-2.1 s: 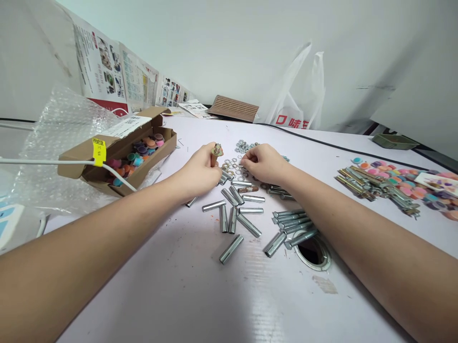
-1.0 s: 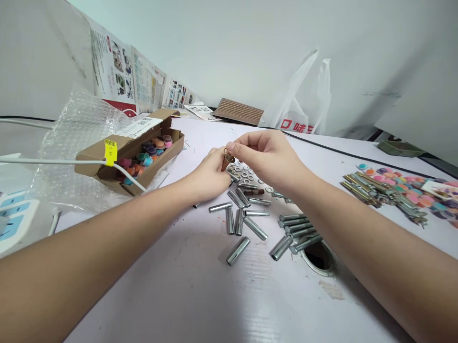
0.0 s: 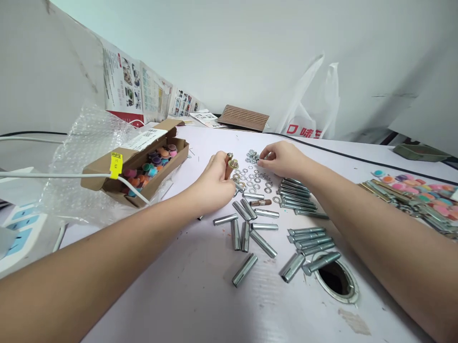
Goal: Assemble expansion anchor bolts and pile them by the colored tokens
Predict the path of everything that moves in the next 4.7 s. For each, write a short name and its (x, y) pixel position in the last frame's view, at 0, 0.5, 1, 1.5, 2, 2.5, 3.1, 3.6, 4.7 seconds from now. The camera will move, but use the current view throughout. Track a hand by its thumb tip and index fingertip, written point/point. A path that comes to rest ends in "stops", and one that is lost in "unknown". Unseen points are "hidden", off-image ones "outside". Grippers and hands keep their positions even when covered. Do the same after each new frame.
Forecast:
brass expansion anchor bolt: (232, 167) (233, 168) (233, 172) (224, 159) (214, 156) hidden hidden (214, 155) (220, 161)
brass anchor bolt with sleeve: (228, 160) (230, 159) (230, 162) (219, 155) (210, 157) (215, 153) (209, 157) (208, 153) (215, 158)
flat metal washer: (233, 164) (236, 166) (237, 171) (226, 158) hidden hidden hidden hidden hidden
small spring washer: hidden (259, 164) (240, 162) (235, 165) (236, 164) (233, 157) (247, 161) hidden (217, 153)
left hand: (230, 186)/(234, 168) (226, 187)/(231, 168) (225, 185)/(228, 170) (222, 175)/(220, 164) (215, 173)/(214, 167) (220, 162)/(217, 170) (231, 167)/(213, 169) (233, 168)/(217, 166) (232, 172)/(216, 172)
right hand: (260, 163)/(261, 161) (262, 168)/(265, 174) (247, 166)/(237, 161) (238, 168)/(230, 163) (238, 168)/(232, 163) (235, 162)/(230, 158) (250, 155)/(247, 166) (231, 169)/(233, 171) (215, 151)/(223, 167)

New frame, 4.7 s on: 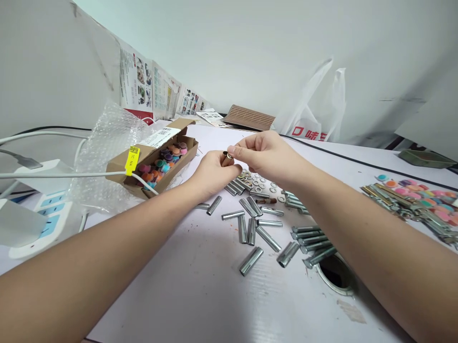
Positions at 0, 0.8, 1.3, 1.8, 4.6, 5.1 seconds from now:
brass anchor bolt with sleeve: (224, 157) (218, 155) hidden hidden (215, 150) (219, 153)
right hand: (226, 150)/(232, 165) (243, 164)/(262, 170) (241, 172)/(253, 179) (241, 175)/(251, 180) (224, 151)/(228, 158) (247, 148)/(239, 140)

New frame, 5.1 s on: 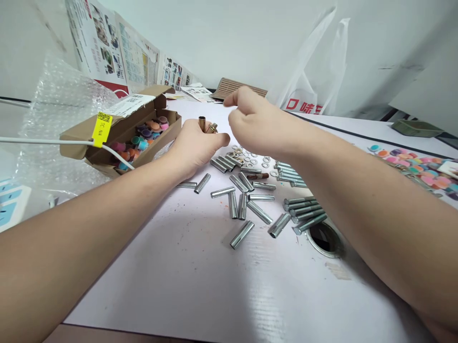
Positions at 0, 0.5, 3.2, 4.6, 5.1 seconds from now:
brass anchor bolt with sleeve: (202, 124) hidden (207, 123) (209, 126) (212, 131)
right hand: (234, 115)/(225, 108) (219, 128)/(225, 132) (216, 131)/(226, 131) (221, 137)/(232, 142) (221, 141)/(239, 134)

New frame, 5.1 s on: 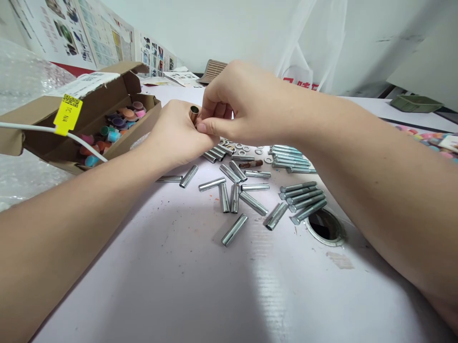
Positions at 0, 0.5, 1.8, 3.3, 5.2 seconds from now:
brass expansion anchor bolt: (199, 115) (201, 110) (232, 112) (239, 106) (394, 136)
brass anchor bolt with sleeve: (194, 114) (168, 96) (188, 105) (185, 103) (196, 121)
left hand: (209, 137)/(192, 135) (215, 118)/(181, 113) (225, 94)/(216, 120) (225, 83)/(218, 101) (238, 100)/(227, 137)
right hand: (204, 125)/(226, 116) (214, 103)/(223, 115) (250, 122)/(255, 116) (255, 133)/(257, 102) outside/(392, 154)

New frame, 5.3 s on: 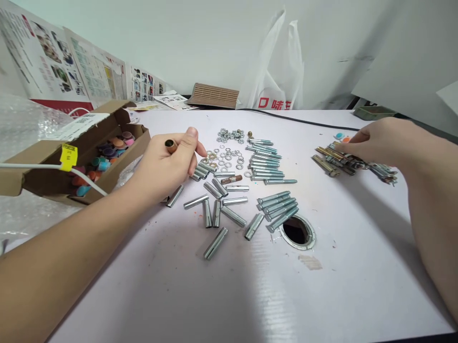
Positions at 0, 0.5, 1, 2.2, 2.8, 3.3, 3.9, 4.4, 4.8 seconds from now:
brass anchor bolt with sleeve: (171, 147) (176, 154) (171, 144) (192, 152) (192, 150) (188, 149) (186, 148) (192, 146) (195, 145)
flat metal washer: hidden hidden hidden (215, 159) (215, 154) (205, 150) (190, 143) hidden hidden
small spring washer: hidden hidden hidden hidden hidden hidden hidden (229, 147) (195, 139)
left hand: (207, 131)/(205, 159) (170, 80)/(183, 134) (185, 108)/(195, 129) (202, 145)/(195, 155) (198, 146)/(189, 158) (193, 124)/(185, 158) (190, 127)/(190, 155) (203, 132)/(207, 146) (202, 130)/(199, 151)
right hand: (415, 97)/(343, 157) (184, 180)/(198, 189) (190, 171)/(195, 178) (219, 162)/(218, 164) (218, 157)/(228, 163) unknown

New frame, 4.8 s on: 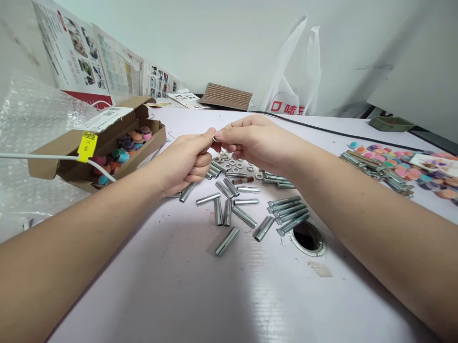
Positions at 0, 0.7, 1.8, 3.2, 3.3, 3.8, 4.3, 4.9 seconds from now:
small spring washer: (215, 138) (221, 130) (217, 135) (215, 138) (216, 139) (214, 138) (218, 142) hidden
silver hex nut: hidden hidden hidden hidden hidden (243, 134) (226, 136) (224, 143)
left hand: (221, 130)/(216, 150) (222, 125)/(220, 150) (217, 131)/(220, 151) (216, 139)/(214, 145) (218, 139)/(215, 145) (218, 138)/(215, 146) (222, 142)/(218, 151) (228, 140)/(218, 157)
right hand: (218, 137)/(232, 148) (219, 133)/(222, 142) (211, 137)/(224, 146) (254, 146)/(256, 148) (252, 146)/(256, 148) (246, 136)/(246, 141) (226, 138)/(220, 141) (222, 147)/(222, 151)

